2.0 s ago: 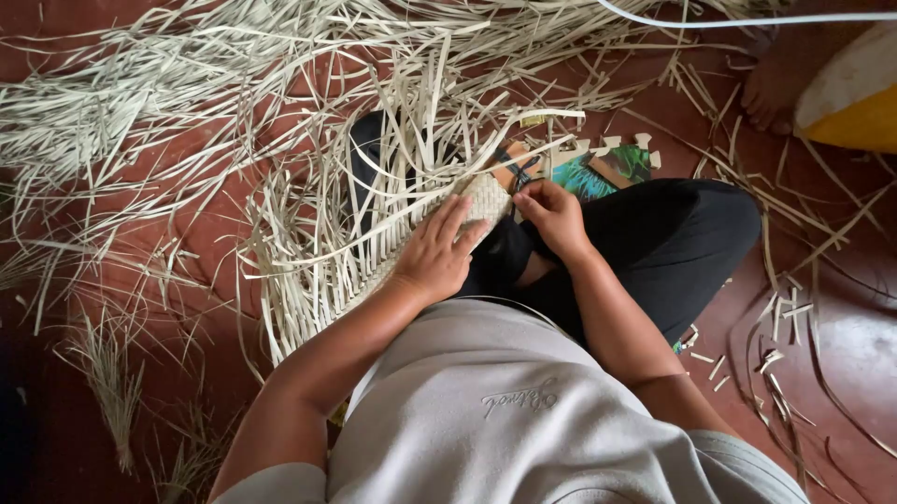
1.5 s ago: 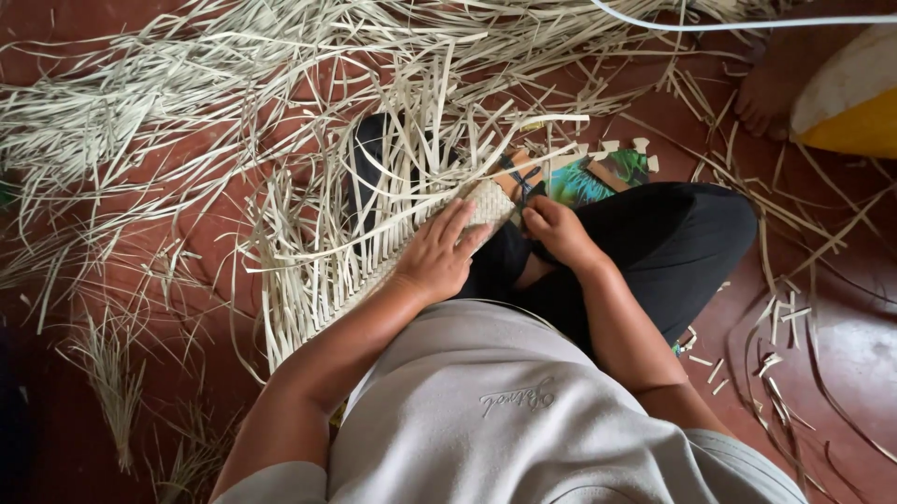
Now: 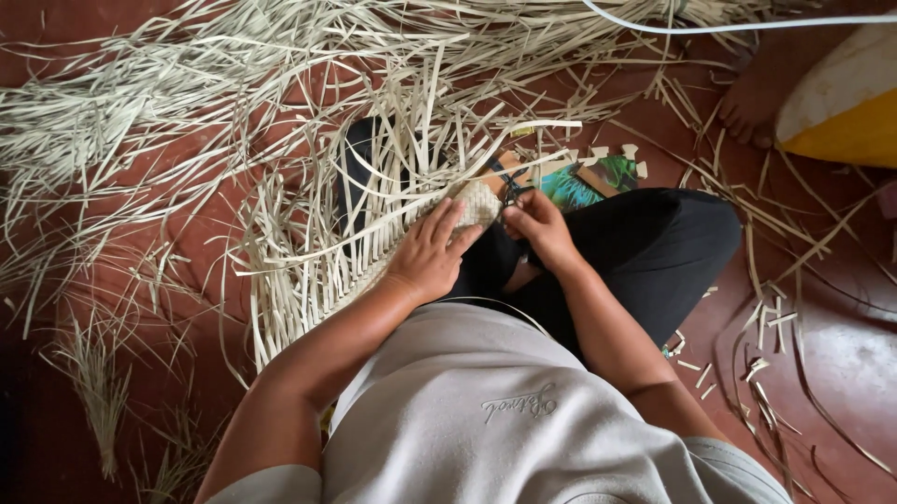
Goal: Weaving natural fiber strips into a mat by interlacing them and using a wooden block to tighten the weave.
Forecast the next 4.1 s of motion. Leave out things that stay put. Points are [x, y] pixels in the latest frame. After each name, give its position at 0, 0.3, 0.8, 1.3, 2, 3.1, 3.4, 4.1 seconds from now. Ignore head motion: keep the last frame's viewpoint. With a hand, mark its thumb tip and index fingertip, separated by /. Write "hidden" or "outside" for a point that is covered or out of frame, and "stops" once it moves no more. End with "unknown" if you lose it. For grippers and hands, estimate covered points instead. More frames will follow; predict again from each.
woven fiber mat on wooden board: [376, 273] [376, 275] [375, 279] [373, 277] [371, 280] [373, 275] [371, 277] [344, 287]
right hand: [508, 211]/[514, 207] [504, 213]/[515, 203] [505, 225]/[511, 221] [521, 214]/[515, 201] [570, 181]/[563, 170] [548, 170]/[555, 167] [517, 182]/[522, 174] [508, 182]/[518, 176]

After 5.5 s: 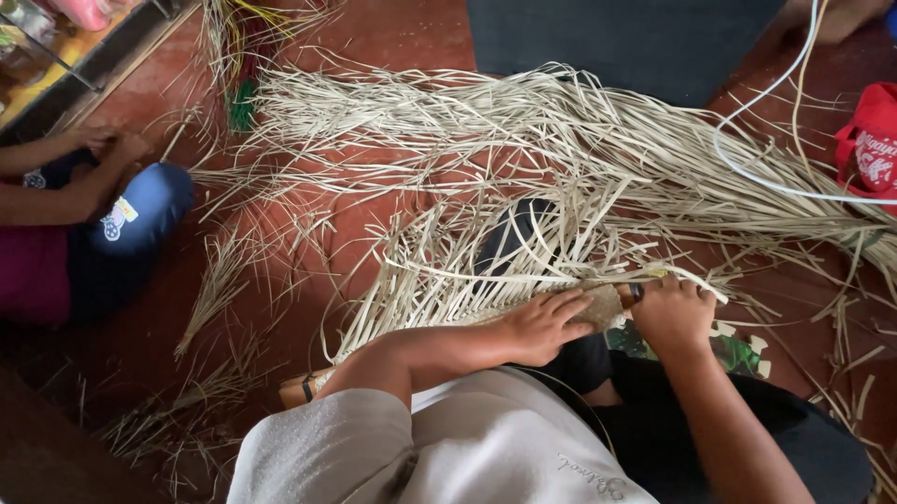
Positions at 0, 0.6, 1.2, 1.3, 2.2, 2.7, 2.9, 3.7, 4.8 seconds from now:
right hand: [637, 296]/[657, 289] [637, 292]/[646, 290] [648, 305]/[653, 307] [647, 309]/[651, 310] [649, 311]/[655, 304] [646, 301]/[649, 295] [650, 301]/[659, 306] stops

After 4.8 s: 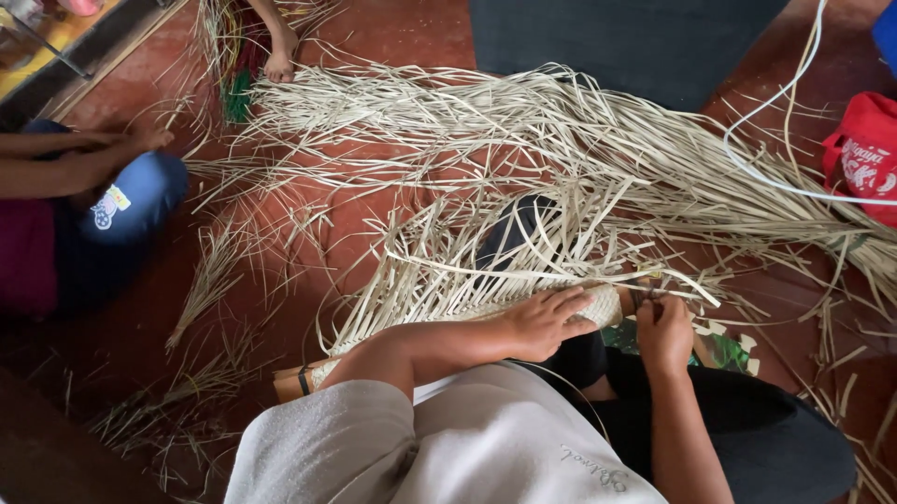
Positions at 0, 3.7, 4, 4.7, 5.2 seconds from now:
woven fiber mat on wooden board: [469, 311] [525, 321] [548, 292] [533, 320] [530, 326]
black tie strap: [639, 297] [632, 326] [627, 306] [636, 306] [646, 309]
left hand: [560, 339]/[596, 321] [589, 338]/[571, 314] [616, 319]/[635, 310] [640, 296]/[654, 290] [652, 302]/[657, 297]
right hand: [646, 305]/[659, 305] [604, 326]/[615, 337] [599, 329]/[612, 306] [589, 323]/[612, 295] [578, 333]/[604, 304]

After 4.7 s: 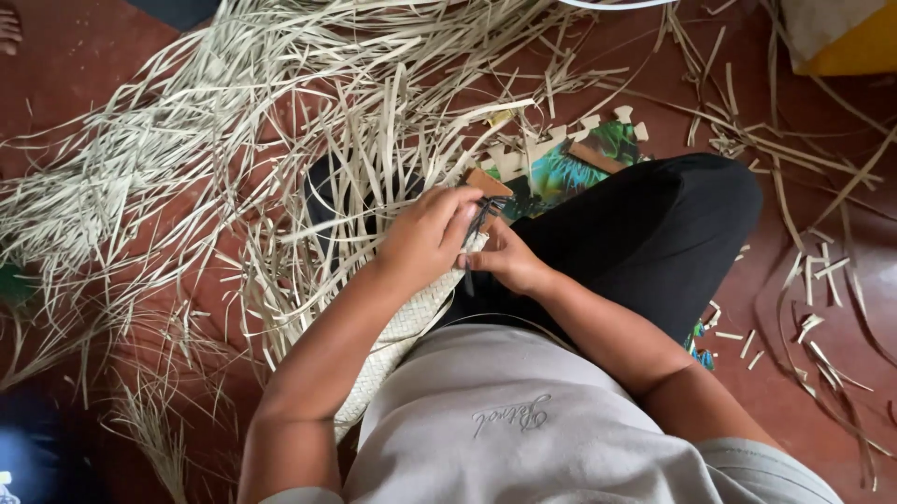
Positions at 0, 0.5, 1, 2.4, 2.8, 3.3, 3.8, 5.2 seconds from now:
woven fiber mat on wooden board: [399, 315] [407, 314] [374, 300] [360, 305] [366, 305] [364, 311] [361, 320] [244, 445]
black tie strap: [485, 210] [493, 210] [483, 213] [493, 200] [493, 198] [497, 198] [614, 121] [323, 365]
left hand: [472, 211]/[480, 192] [488, 204]/[490, 193] [470, 289]/[457, 247] [458, 273]/[458, 234] [456, 271]/[458, 235] [458, 277]/[462, 240] [456, 283]/[464, 250] [306, 378]/[301, 365]
right hand: [457, 261]/[459, 214] [461, 268]/[464, 220] [467, 243]/[464, 210] [511, 208]/[508, 189] [513, 196]/[510, 189] [502, 199]/[508, 181] [618, 104]/[619, 116] [319, 348]/[321, 338]

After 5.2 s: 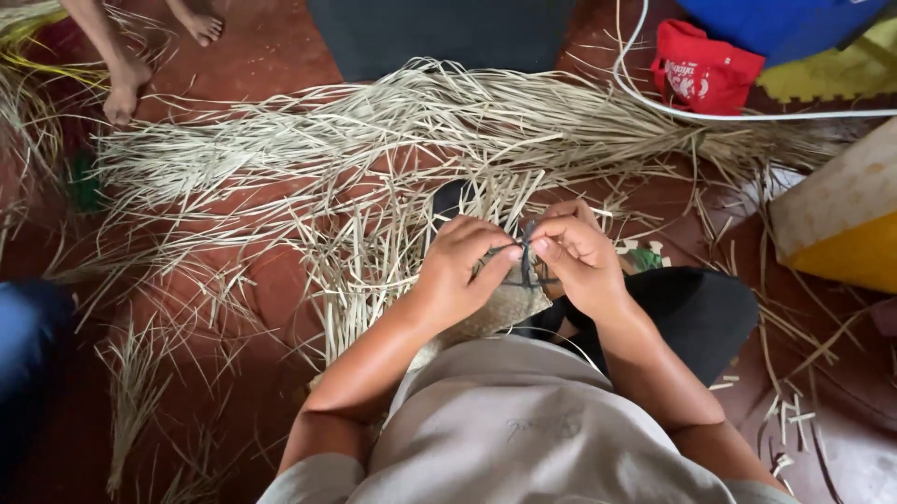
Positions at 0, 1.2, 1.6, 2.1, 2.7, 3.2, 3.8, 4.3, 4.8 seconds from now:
black tie strap: [523, 255] [547, 281] [543, 285] [551, 283] [522, 269] [524, 256] [520, 258] [529, 265] [528, 271]
left hand: [519, 254]/[517, 246] [529, 266]/[532, 253] [521, 261]/[516, 266] [529, 268]/[530, 270] [524, 272]/[521, 269] [531, 260]/[531, 259] [525, 265]/[526, 275] [530, 263]/[530, 263] [533, 270]/[534, 271]
right hand: [536, 238]/[533, 235] [542, 266]/[533, 270] [535, 268]/[535, 255] [547, 265]/[538, 262] [558, 268]/[559, 258] [541, 254]/[539, 249] [540, 258]/[540, 252] [543, 263]/[544, 258] [541, 266]/[546, 266]

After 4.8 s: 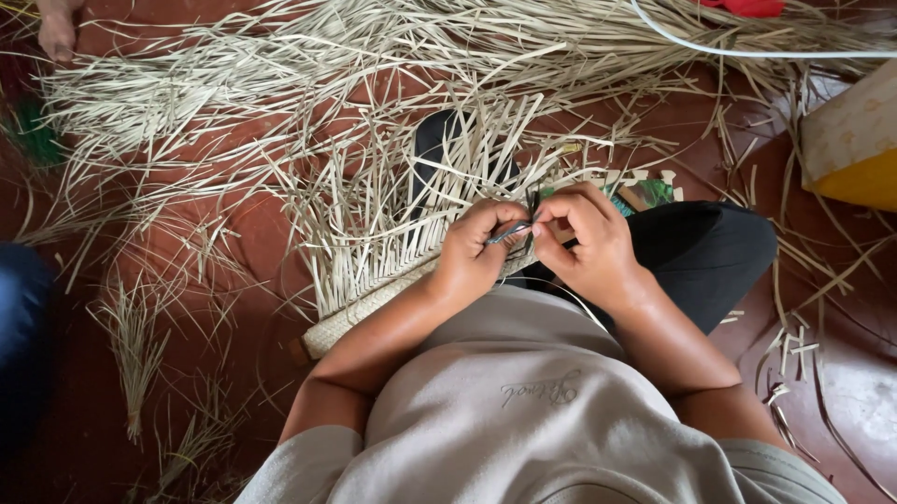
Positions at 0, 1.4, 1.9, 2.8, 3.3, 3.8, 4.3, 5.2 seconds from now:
woven fiber mat on wooden board: [406, 279] [429, 279] [442, 251] [535, 240] [498, 210] stops
black tie strap: [521, 225] [635, 259] [570, 262] [651, 203] [608, 203] [606, 211] [576, 181] [607, 178]
left hand: [528, 223]/[528, 225] [477, 298]/[468, 236] [491, 265]/[502, 193] [603, 171]/[613, 164] [605, 198]/[609, 184] [595, 211]/[592, 204] [558, 182]/[569, 179] [532, 204]/[537, 197]
right hand: [536, 220]/[543, 219] [586, 232]/[602, 228] [582, 234]/[572, 231] [657, 190]/[666, 189] [614, 200]/[618, 201] [609, 209]/[615, 206] [605, 193]/[590, 155] [691, 165]/[689, 159]

